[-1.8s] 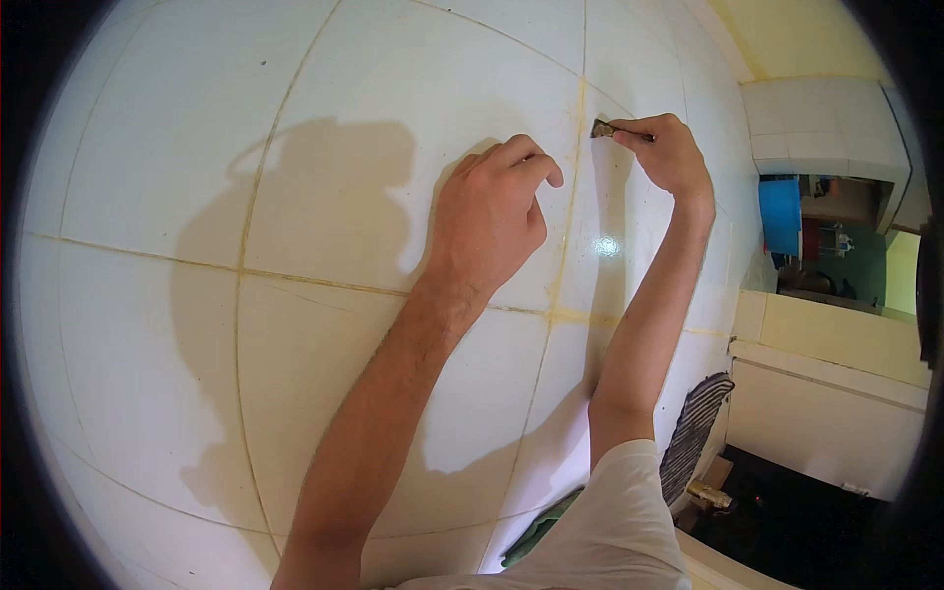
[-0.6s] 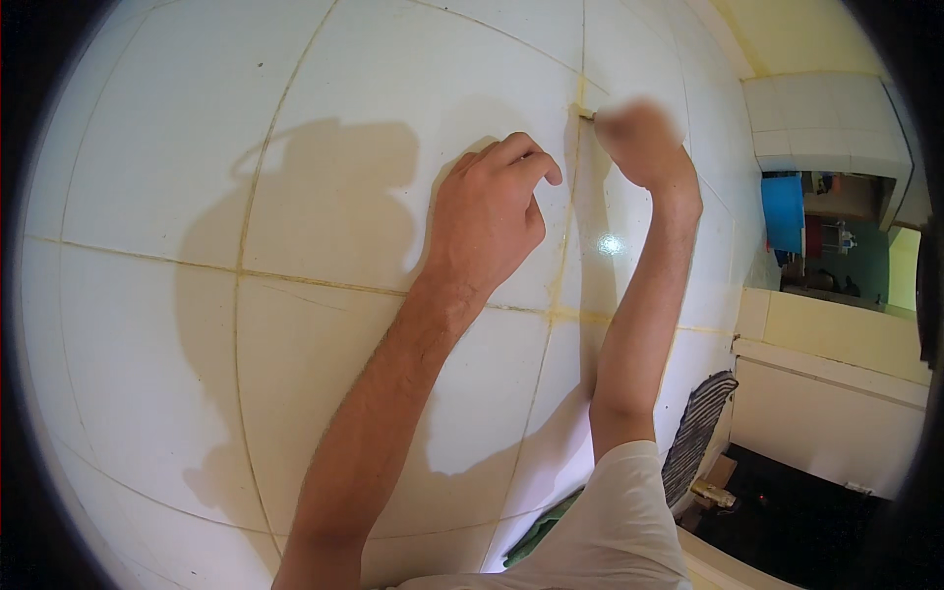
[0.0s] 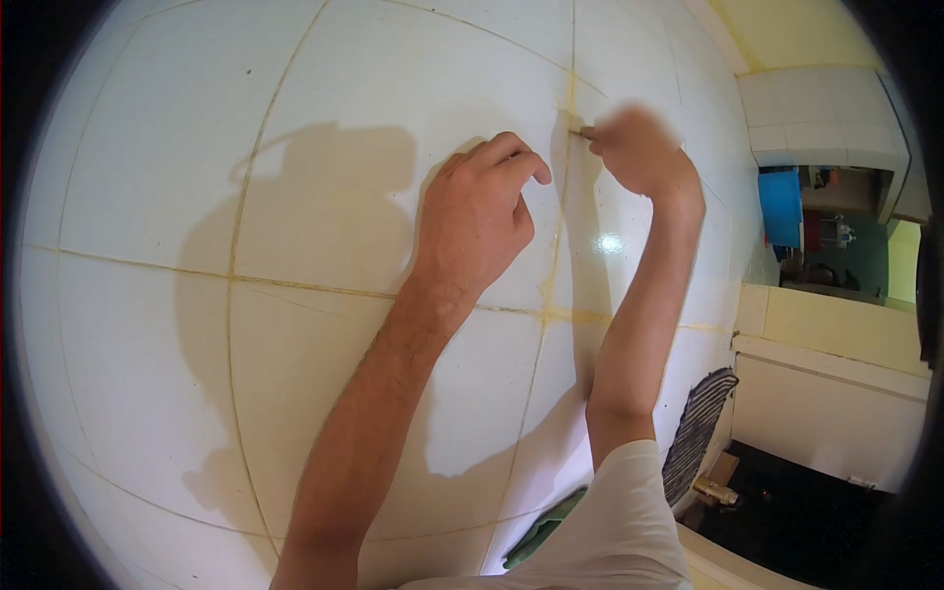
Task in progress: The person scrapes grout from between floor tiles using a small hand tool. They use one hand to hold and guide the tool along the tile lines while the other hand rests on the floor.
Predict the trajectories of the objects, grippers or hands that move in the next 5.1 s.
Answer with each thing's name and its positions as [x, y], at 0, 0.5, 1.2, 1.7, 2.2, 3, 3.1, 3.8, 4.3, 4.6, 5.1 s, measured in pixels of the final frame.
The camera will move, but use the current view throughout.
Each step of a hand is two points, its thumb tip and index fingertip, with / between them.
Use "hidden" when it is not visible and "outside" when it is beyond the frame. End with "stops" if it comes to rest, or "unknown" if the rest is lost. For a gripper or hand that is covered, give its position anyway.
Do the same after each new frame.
small metal scraper: [584, 133] [588, 114] [582, 100] [585, 103] [587, 105] [581, 82] [584, 88] [594, 109] [588, 114] [586, 105] [587, 105]
right hand: [603, 141]/[584, 125] [601, 125]/[584, 109] [596, 121]/[586, 105] [605, 120]/[590, 105] [597, 109]/[594, 110] [594, 99]/[591, 102] [603, 106]/[588, 94] [596, 120]/[589, 111] [595, 120]/[585, 109] stops

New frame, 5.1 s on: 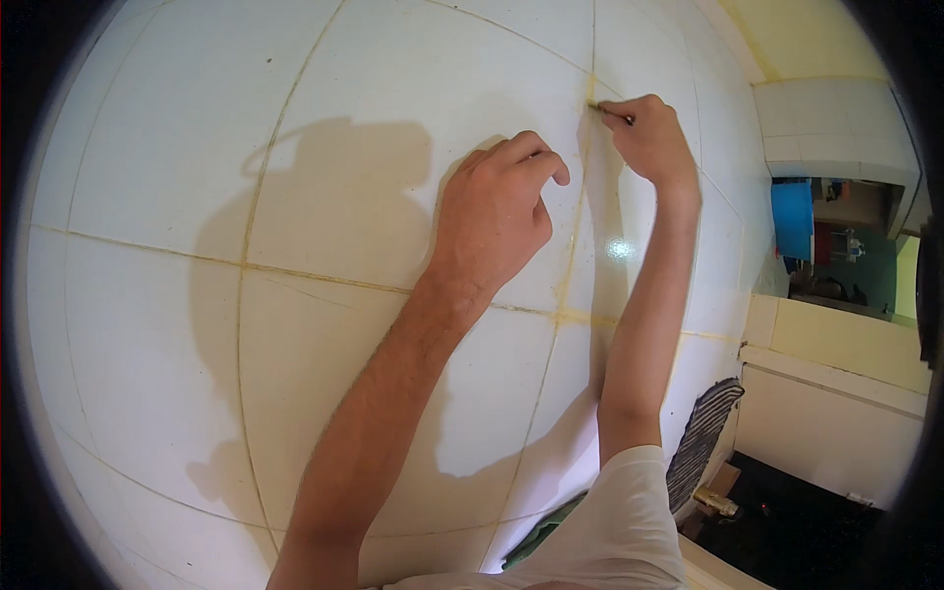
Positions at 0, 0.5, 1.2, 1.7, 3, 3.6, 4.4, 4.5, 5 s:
small metal scraper: [606, 111] [602, 105] [607, 116] [601, 119] [604, 118] [599, 105] [594, 90] [603, 95] [605, 96]
right hand: [613, 123]/[604, 110] [613, 120]/[603, 106] [613, 121]/[602, 107] [607, 119]/[596, 105] [622, 119]/[610, 115] [612, 108]/[612, 110] [601, 95]/[603, 97] [610, 101]/[612, 103] [612, 100]/[609, 98]

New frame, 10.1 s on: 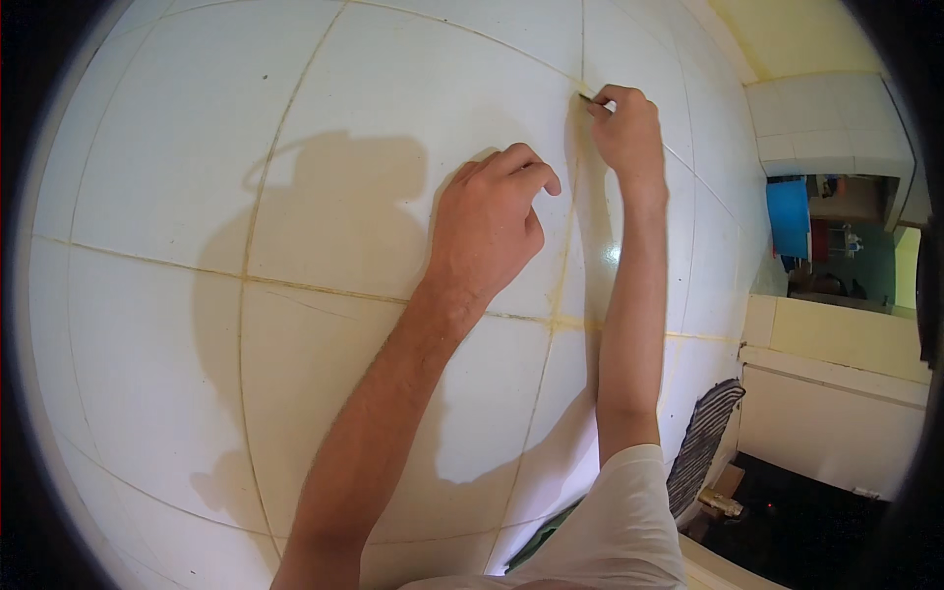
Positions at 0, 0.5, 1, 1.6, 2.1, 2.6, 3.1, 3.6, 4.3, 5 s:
small metal scraper: [593, 102] [583, 103] [604, 107] [597, 98] [594, 110] [604, 124] [598, 120] [597, 111] [593, 107] [594, 93]
right hand: [598, 107]/[595, 109] [587, 110]/[585, 107] [606, 113]/[606, 107] [603, 109]/[598, 104] [603, 113]/[594, 108] [609, 125]/[604, 120] [604, 129]/[603, 124] [601, 124]/[603, 129] [595, 118]/[609, 135] [591, 104]/[595, 116]

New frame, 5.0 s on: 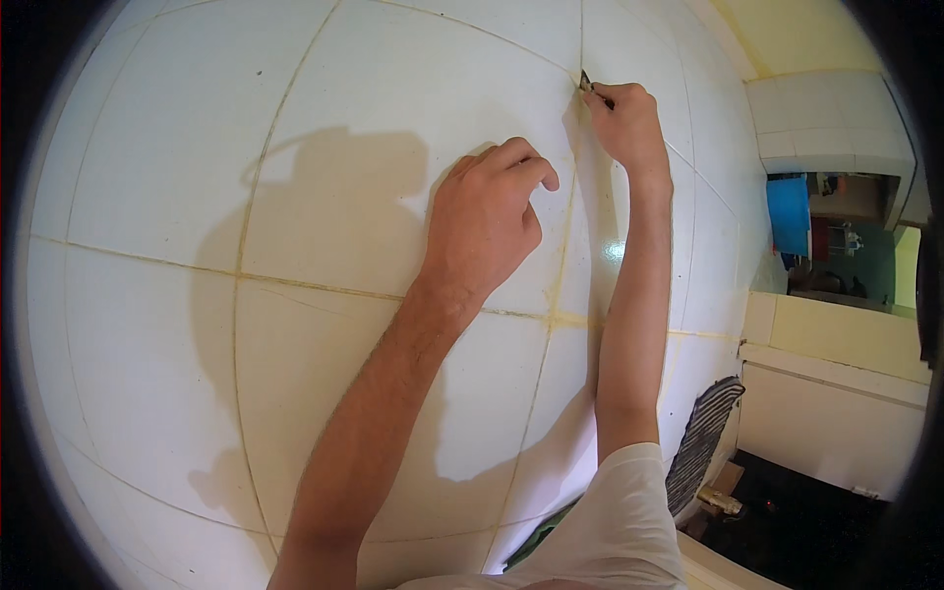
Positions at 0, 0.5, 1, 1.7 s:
small metal scraper: [588, 86] [585, 94] [586, 82] [588, 107]
right hand: [586, 97]/[590, 109] [591, 105]/[586, 110] [586, 91]/[587, 96] [594, 112]/[593, 132]

